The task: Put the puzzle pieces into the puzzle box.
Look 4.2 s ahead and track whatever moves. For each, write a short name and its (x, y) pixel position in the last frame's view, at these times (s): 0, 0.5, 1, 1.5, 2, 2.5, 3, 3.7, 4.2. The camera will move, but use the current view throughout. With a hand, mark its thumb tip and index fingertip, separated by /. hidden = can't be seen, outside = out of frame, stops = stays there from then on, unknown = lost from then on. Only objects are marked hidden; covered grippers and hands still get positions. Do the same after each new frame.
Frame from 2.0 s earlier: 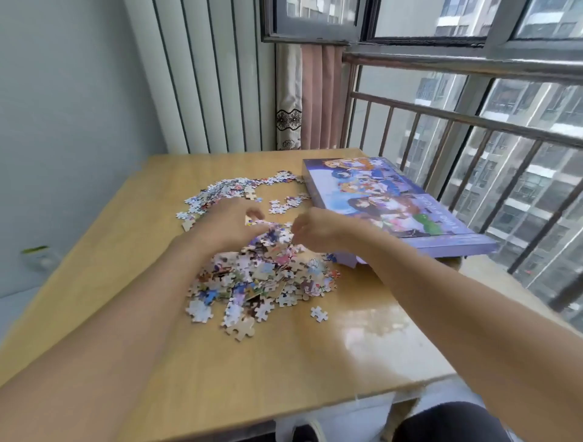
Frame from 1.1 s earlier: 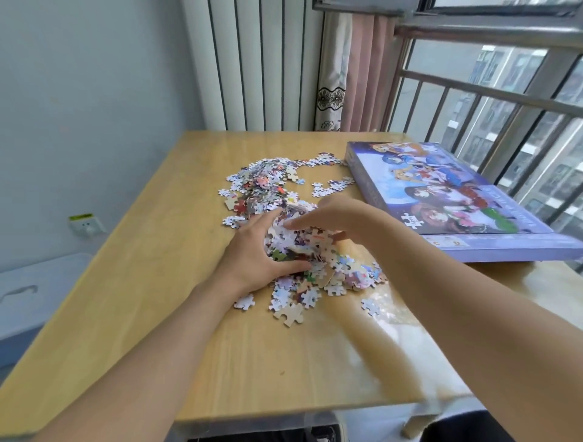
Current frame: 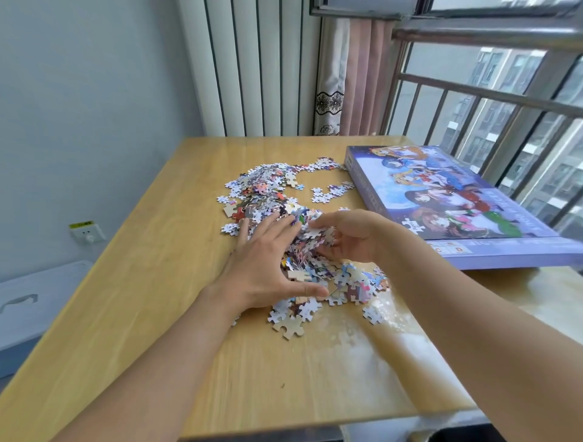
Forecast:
purple illustrated puzzle box: (435, 198) (435, 198) (435, 198) (435, 198) (447, 183) (473, 150) (479, 141) (478, 117) (472, 143)
handful of puzzle pieces: (316, 239) (333, 230) (366, 250) (439, 307) (495, 246) (478, 173) (475, 169) hidden hidden
left hand: (327, 290)/(303, 218) (333, 291)/(314, 211) (320, 238)/(327, 208) (392, 274)/(399, 230) (445, 191)/(433, 188) (465, 123)/(461, 124) (471, 108)/(463, 109) (466, 68)/(458, 80) (466, 109)/(454, 124)
right hand: (307, 229)/(313, 226) (323, 227)/(322, 226) (356, 245)/(352, 242) (430, 312)/(417, 301) (486, 237)/(486, 237) (500, 165)/(501, 157) (505, 183)/(515, 152) (522, 156)/(506, 162) (506, 185)/(506, 190)

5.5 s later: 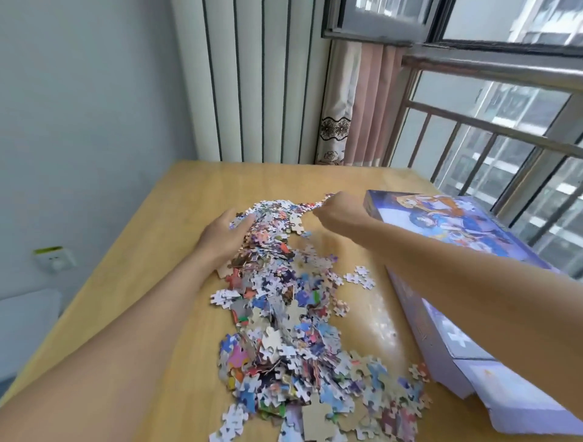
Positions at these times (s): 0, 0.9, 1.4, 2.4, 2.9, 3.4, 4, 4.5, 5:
purple illustrated puzzle box: (465, 264) (465, 264) (465, 264) (465, 264) (465, 264) (465, 264) (465, 264) (465, 264) (462, 252)
pile of loose puzzle pieces: (284, 314) (287, 322) (303, 364) (306, 359) (300, 341) stops
handful of puzzle pieces: hidden hidden hidden hidden (331, 414) (352, 371) (372, 378) (442, 401) outside
left hand: (253, 214)/(234, 206) (252, 256)/(251, 242) (308, 365)/(270, 279) outside/(290, 332) (332, 411)/(285, 310) (373, 432)/(300, 310) (364, 415)/(332, 330) (354, 375)/(359, 336) (494, 340)/(462, 339)
right hand: (319, 210)/(329, 219) (253, 268)/(261, 239) (312, 398)/(309, 279) (342, 380)/(396, 396) (286, 394)/(329, 384) (327, 386)/(350, 373) (347, 400)/(361, 376) (413, 408)/(425, 390) outside

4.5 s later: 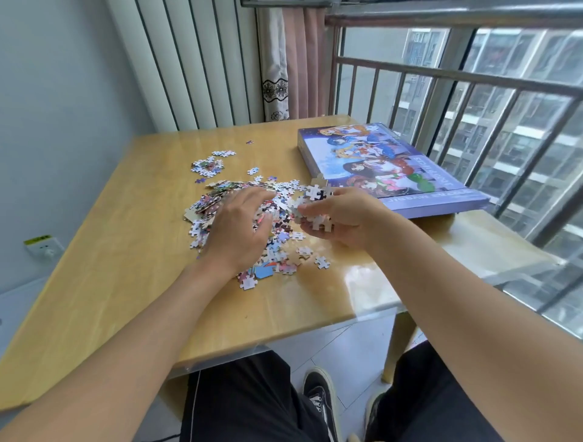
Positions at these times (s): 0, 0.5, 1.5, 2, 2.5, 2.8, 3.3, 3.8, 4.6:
purple illustrated puzzle box: (373, 169) (370, 163) (391, 134) (394, 133) (371, 173) stops
handful of puzzle pieces: (312, 208) (383, 237) (376, 146) hidden hidden hidden hidden hidden hidden
left hand: (269, 213)/(272, 195) (355, 185)/(341, 192) (365, 109)/(368, 103) (366, 110)/(366, 106) (338, 198)/(336, 196) (222, 165)/(216, 161) (195, 170)/(191, 162) (186, 169)/(181, 162) (239, 211)/(224, 181)
right hand: (297, 214)/(304, 206) (368, 244)/(363, 237) (383, 152)/(387, 153) (374, 169)/(376, 159) (330, 142)/(319, 150) (261, 175)/(266, 167) (239, 145)/(248, 143) (192, 179)/(187, 171) (261, 230)/(229, 166)

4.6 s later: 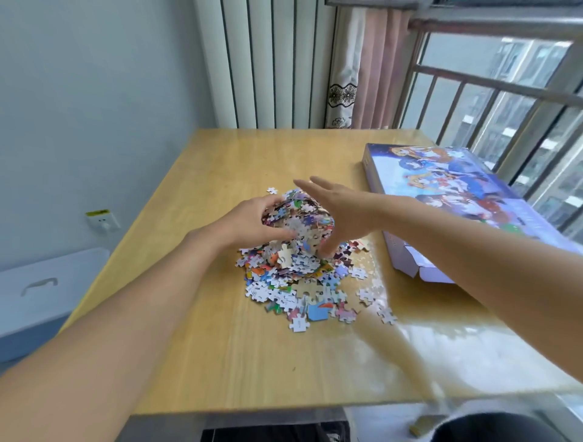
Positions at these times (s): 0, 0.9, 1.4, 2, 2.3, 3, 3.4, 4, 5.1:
purple illustrated puzzle box: (455, 200) (455, 200) (455, 200) (455, 200) (455, 200) (461, 189) (464, 186) (469, 181) (450, 196)
pile of loose puzzle pieces: (301, 257) (313, 251) (313, 251) (313, 251) (313, 251) (313, 251) (313, 251) (313, 251) (323, 263)
handful of puzzle pieces: hidden (302, 204) (309, 205) (347, 184) (360, 179) (482, 281) (470, 226) (454, 208) hidden
left hand: (297, 233)/(284, 194) (291, 204)/(289, 191) (296, 182)/(301, 195) (317, 177)/(317, 183) (319, 187)/(321, 189) (453, 208)/(441, 210) (458, 188)/(443, 188) (455, 168)/(434, 170) (339, 214)/(333, 184)
right hand: (318, 259)/(294, 179) (307, 227)/(292, 193) (312, 217)/(307, 198) (330, 195)/(360, 185) (346, 189)/(356, 188) (478, 290)/(465, 283) (465, 227)/(469, 224) (488, 236)/(472, 212) (347, 289)/(366, 252)

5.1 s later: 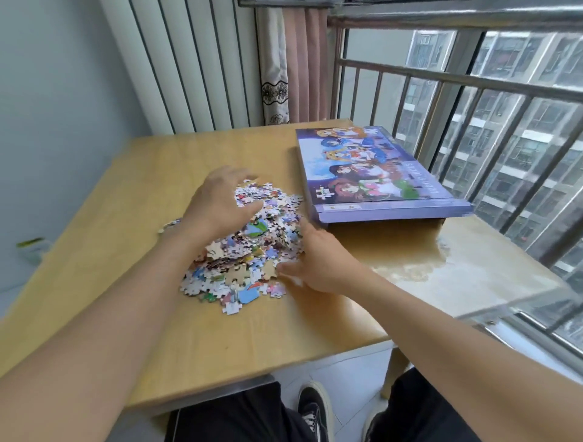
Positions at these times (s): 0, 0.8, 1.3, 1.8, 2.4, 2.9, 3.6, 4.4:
purple illustrated puzzle box: (369, 173) (369, 173) (369, 173) (369, 173) (369, 170) (380, 158) stops
pile of loose puzzle pieces: (244, 246) (226, 245) (236, 233) stops
handful of puzzle pieces: hidden (258, 216) (274, 209) (298, 242) (377, 246) (373, 194) (372, 193) (375, 177)
left hand: (263, 201)/(256, 173) (241, 225)/(230, 202) (233, 210)/(227, 197) (246, 213)/(253, 202) (335, 204)/(338, 196) (356, 163)/(347, 165) (359, 159)/(352, 161) (355, 154)/(349, 156)
right hand: (278, 268)/(295, 233) (238, 234)/(268, 225) (258, 219)/(273, 200) (280, 249)/(287, 236) (371, 239)/(384, 233) (401, 186)/(402, 183) (395, 194)/(404, 172) (358, 207)/(363, 193)

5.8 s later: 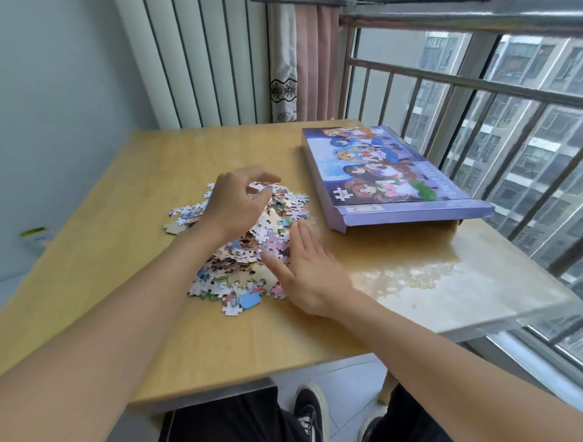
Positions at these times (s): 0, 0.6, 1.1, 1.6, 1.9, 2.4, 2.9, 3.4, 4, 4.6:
pile of loose puzzle pieces: (248, 244) (232, 243) (233, 246) (240, 243) stops
handful of puzzle pieces: hidden hidden (246, 226) (260, 227) (281, 232) (283, 237) (270, 237) (277, 223) (293, 235) (381, 258)
left hand: (271, 186)/(281, 179) (248, 248)/(224, 199) (255, 228)/(226, 192) (269, 223)/(234, 187) (272, 218)/(240, 181) (235, 232)/(231, 221) (242, 232)/(247, 224) (218, 215)/(229, 208) (251, 204)/(263, 201) (345, 201)/(346, 197)
right hand: (264, 253)/(294, 221) (217, 209)/(257, 202) (224, 224)/(250, 216) (239, 226)/(260, 214) (256, 222)/(270, 219) (257, 224)/(278, 219) (248, 237)/(257, 232) (259, 218)/(272, 212) (276, 227)/(276, 229) (370, 256)/(371, 257)

